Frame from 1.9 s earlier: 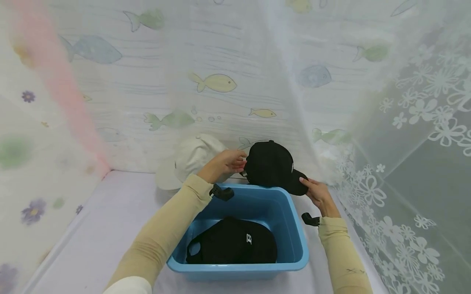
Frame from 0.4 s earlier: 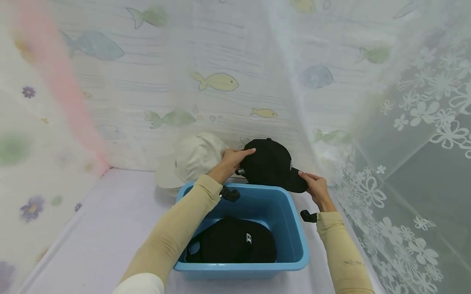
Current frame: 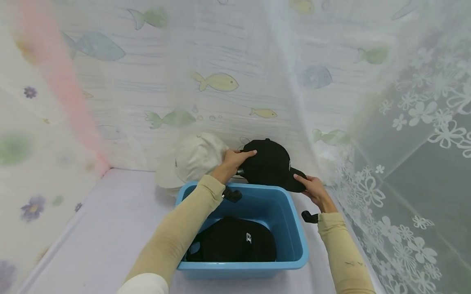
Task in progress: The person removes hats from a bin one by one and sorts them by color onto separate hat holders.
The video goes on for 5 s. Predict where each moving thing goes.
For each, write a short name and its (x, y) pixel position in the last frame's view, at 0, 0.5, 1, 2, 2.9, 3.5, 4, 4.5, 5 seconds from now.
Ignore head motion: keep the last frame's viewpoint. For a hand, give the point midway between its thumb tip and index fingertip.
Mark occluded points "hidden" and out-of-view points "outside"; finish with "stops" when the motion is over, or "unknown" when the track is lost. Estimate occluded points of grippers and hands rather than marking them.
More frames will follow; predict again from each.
left hand: (245, 151) (245, 153) (246, 155) (244, 157) (240, 167) (195, 217) (188, 225) stops
right hand: (294, 175) (293, 175) (293, 176) (293, 177) (287, 181) (240, 214) (210, 233) (209, 247) (212, 248)

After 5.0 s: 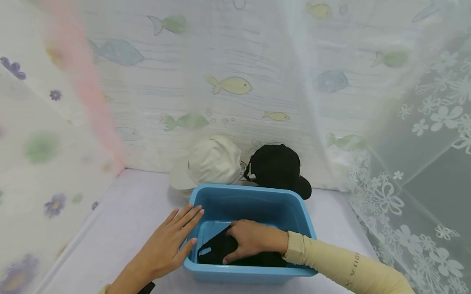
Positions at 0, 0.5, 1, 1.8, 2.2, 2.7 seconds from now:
black baseball cap: (242, 251) (243, 251) (243, 250) (244, 247) (248, 241) (266, 200)
right hand: (223, 248) (227, 247) (231, 246) (239, 243) (247, 226) (277, 181)

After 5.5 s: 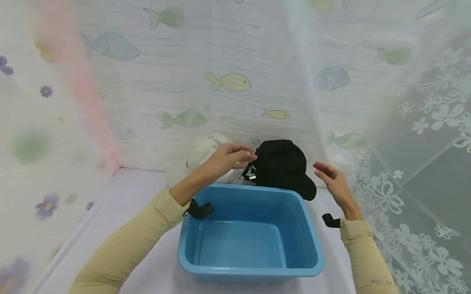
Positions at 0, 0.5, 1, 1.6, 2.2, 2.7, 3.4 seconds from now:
left hand: (250, 152) (250, 145) (257, 150) (261, 143) (256, 152) (255, 156) (260, 162)
right hand: (312, 166) (314, 182) (311, 184) (309, 176) (306, 179) (305, 181) (304, 184)

